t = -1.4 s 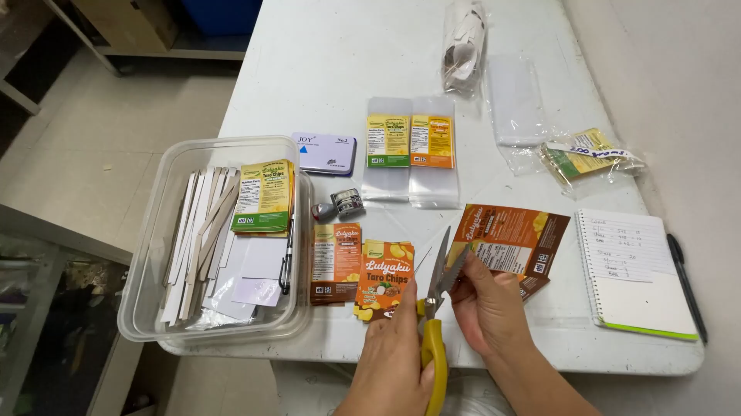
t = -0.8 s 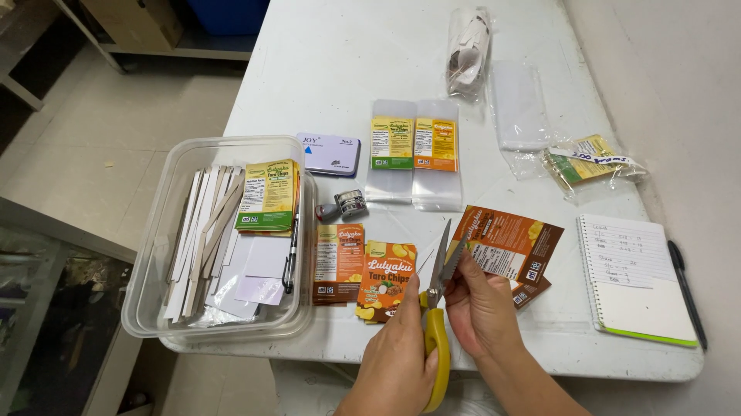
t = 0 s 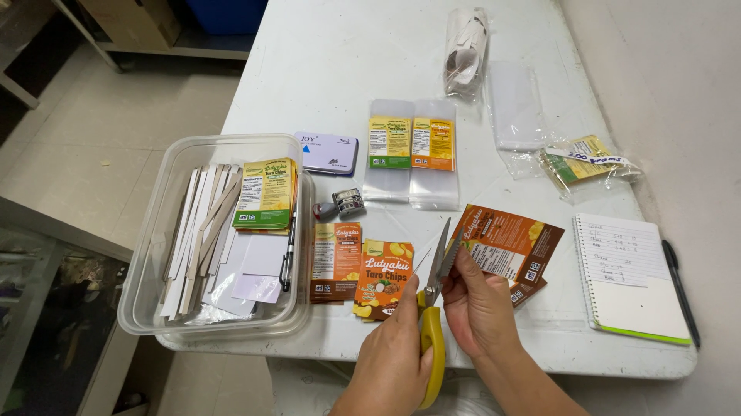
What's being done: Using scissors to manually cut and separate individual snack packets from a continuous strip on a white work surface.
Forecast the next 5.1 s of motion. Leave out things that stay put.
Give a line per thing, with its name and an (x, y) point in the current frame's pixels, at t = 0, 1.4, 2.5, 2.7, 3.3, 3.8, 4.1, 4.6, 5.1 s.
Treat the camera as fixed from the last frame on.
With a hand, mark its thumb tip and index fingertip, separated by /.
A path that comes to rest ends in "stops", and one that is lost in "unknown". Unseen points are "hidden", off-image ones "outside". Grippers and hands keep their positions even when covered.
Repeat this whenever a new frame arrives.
yellow-handled scissors: (430, 303) (425, 301) (422, 297) (421, 296) (354, 277) (319, 295) (321, 301) (326, 291) (353, 273)
orange nutrition-facts label: (506, 245) (498, 245) (490, 252) (488, 251) (466, 242) (515, 263) stops
orange Taro Chips front label: (384, 278) (384, 278) (384, 278) (384, 278) (384, 278) (384, 278) (385, 281) (408, 247) (442, 309)
left hand: (431, 349)/(411, 277) (419, 350)/(413, 284) (417, 347)/(412, 280) (416, 346)/(412, 279) (380, 298)/(371, 263) (347, 311)/(338, 289) (347, 325)/(323, 280) (343, 315)/(321, 265) (381, 295)/(362, 259)
right hand: (460, 252)/(457, 236) (451, 252)/(451, 236) (442, 262)/(439, 242) (440, 260)/(437, 241) (412, 267)/(397, 275) (476, 253)/(442, 251) (384, 286)/(407, 234) (439, 224)/(438, 214) (475, 241)/(451, 227)

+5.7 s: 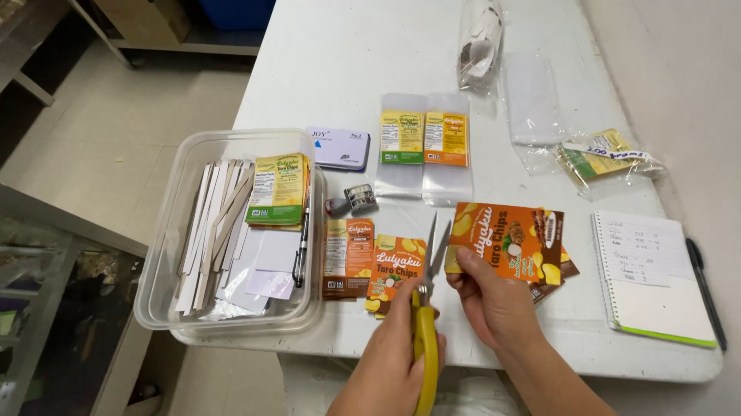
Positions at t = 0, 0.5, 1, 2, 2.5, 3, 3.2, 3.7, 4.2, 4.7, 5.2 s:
yellow-handled scissors: (424, 303) (425, 309) (426, 304) (424, 308) (417, 312) (418, 314) (419, 315) (418, 312) (414, 315) (418, 312) (362, 318)
orange Taro Chips front label: (506, 243) (502, 243) (502, 243) (500, 252) (485, 251) (486, 264) (489, 267) (484, 274) (479, 275) (477, 276) (549, 266)
left hand: (441, 336)/(425, 278) (425, 354)/(412, 281) (423, 348)/(412, 276) (418, 355)/(409, 286) (413, 358)/(408, 292) (411, 364)/(409, 292) (412, 364)/(411, 294) (412, 360)/(410, 292) (408, 363)/(403, 293) (412, 359)/(411, 302) (381, 337)/(373, 309)
right hand: (462, 251)/(466, 241) (455, 245)/(458, 233) (459, 243)/(465, 223) (457, 249)/(458, 231) (447, 251)/(450, 234) (444, 261)/(445, 240) (445, 262)/(451, 239) (438, 269)/(442, 245) (432, 273)/(436, 251) (435, 273)/(439, 256) (488, 238)/(468, 231)

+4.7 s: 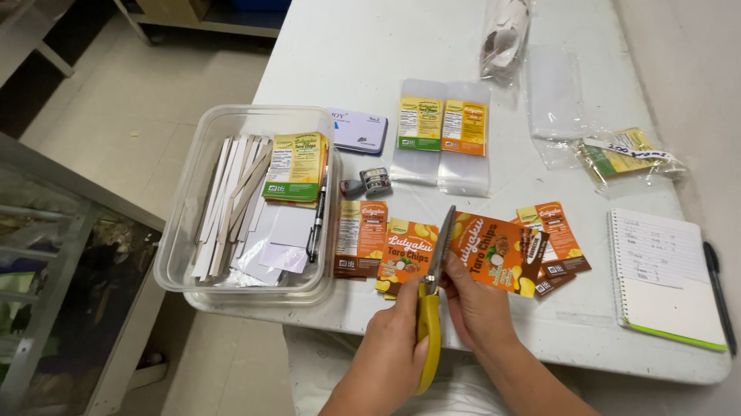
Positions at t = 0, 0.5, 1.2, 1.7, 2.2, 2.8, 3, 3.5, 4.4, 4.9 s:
yellow-handled scissors: (430, 292) (374, 293) (369, 292) (374, 277) (388, 270) (419, 307) (420, 306) (419, 307) (416, 305) (409, 303)
orange Taro Chips front label: (496, 254) (572, 246) stops
orange Taro Chips front label: (406, 254) (406, 254) (415, 247) (439, 331) (474, 265) (499, 237) (499, 240) (496, 244) (498, 243) (478, 254)
left hand: (420, 336)/(423, 282) (393, 312)/(386, 285) (382, 321)/(371, 275) (389, 302)/(380, 263) (412, 295)/(393, 258) (415, 357)/(406, 279) (416, 355)/(407, 278) (414, 356)/(406, 279) (409, 355)/(406, 281) (406, 351)/(403, 274)
right hand: (449, 255)/(454, 239) (504, 224)/(483, 217) (429, 241)/(438, 224) (434, 301)/(424, 294) (430, 277)/(424, 268) (453, 245)/(439, 238) (450, 246)/(446, 226) (448, 248)/(444, 228) (448, 246)/(442, 226) (430, 261)/(426, 240)

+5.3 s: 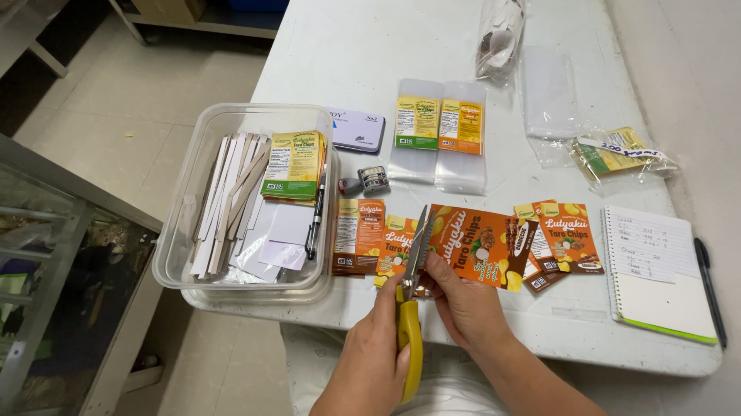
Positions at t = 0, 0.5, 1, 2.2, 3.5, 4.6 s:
yellow-handled scissors: (409, 298) (407, 297) (404, 295) (362, 290) (347, 293) (343, 282)
orange Taro Chips front label: (478, 246) (478, 247) (466, 254) (553, 243) stops
orange Taro Chips front label: (396, 247) (396, 247) (396, 247) (412, 262) (456, 236) (405, 271)
left hand: (404, 346)/(399, 272) (403, 347)/(399, 276) (399, 344)/(394, 274) (381, 313)/(366, 274) (365, 318)/(344, 272) (359, 323)/(330, 275)
right hand: (429, 257)/(424, 237) (429, 255)/(426, 231) (418, 264)/(414, 238) (416, 270)/(430, 234) (480, 223)/(483, 209) (421, 278)/(408, 259)

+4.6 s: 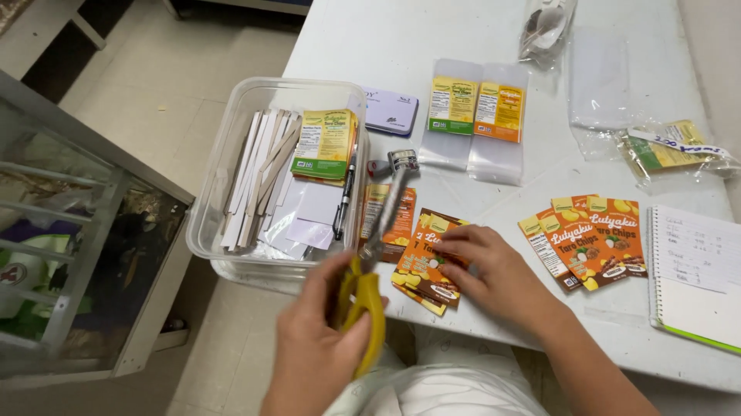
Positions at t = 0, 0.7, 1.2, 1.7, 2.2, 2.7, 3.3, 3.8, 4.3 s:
yellow-handled scissors: (368, 266) (262, 201) (259, 189) (253, 236) (393, 247) (370, 244) (439, 295) stops
orange nutrition-facts label: (389, 220) (389, 220) (393, 216) (454, 165) (473, 289) (472, 241) (521, 233) (526, 239) (525, 239)
left hand: (382, 308)/(355, 258) (260, 230)/(243, 203) (252, 226)/(234, 195) (309, 255)/(278, 213) (410, 273)/(396, 232) (405, 260)/(377, 232) (432, 340)/(437, 266) (436, 345)/(430, 272) (436, 346)/(430, 272)
right hand: (445, 268)/(433, 247) (442, 226)/(444, 206) (406, 201)/(419, 193) (494, 140)/(498, 134) (452, 261)/(442, 249) (503, 264)/(517, 197) (473, 240)/(468, 245) (476, 239)/(466, 234) (478, 240)/(471, 236)

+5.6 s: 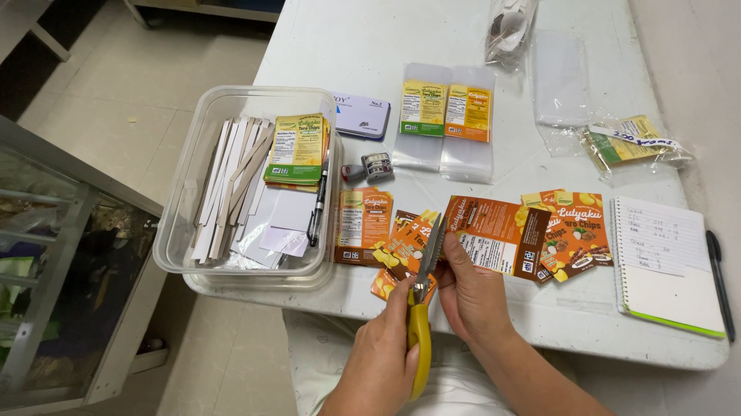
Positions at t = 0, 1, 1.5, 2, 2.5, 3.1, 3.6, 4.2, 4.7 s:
yellow-handled scissors: (419, 298) (415, 297) (412, 298) (371, 309) (362, 302) (360, 301) (362, 269) (384, 272) (409, 286)
orange nutrition-facts label: (496, 237) (477, 242) (469, 246) (488, 233) stops
orange nutrition-facts label: (364, 226) (364, 226) (364, 226) (364, 226) (366, 219) (421, 157) (434, 285) (460, 223) (478, 208)
left hand: (414, 346)/(412, 279) (410, 347)/(405, 278) (406, 347)/(402, 278) (393, 329)/(375, 294) (385, 324)/(365, 287) (381, 323)/(362, 286) (388, 289)/(370, 250) (410, 291)/(383, 245) (416, 320)/(400, 259)
right hand: (449, 238)/(446, 222) (436, 243)/(436, 225) (427, 250)/(426, 228) (482, 219)/(466, 211) (375, 211)/(392, 193) (440, 142)/(437, 136) (422, 261)/(407, 238) (426, 242)/(427, 239) (437, 221)/(427, 227)

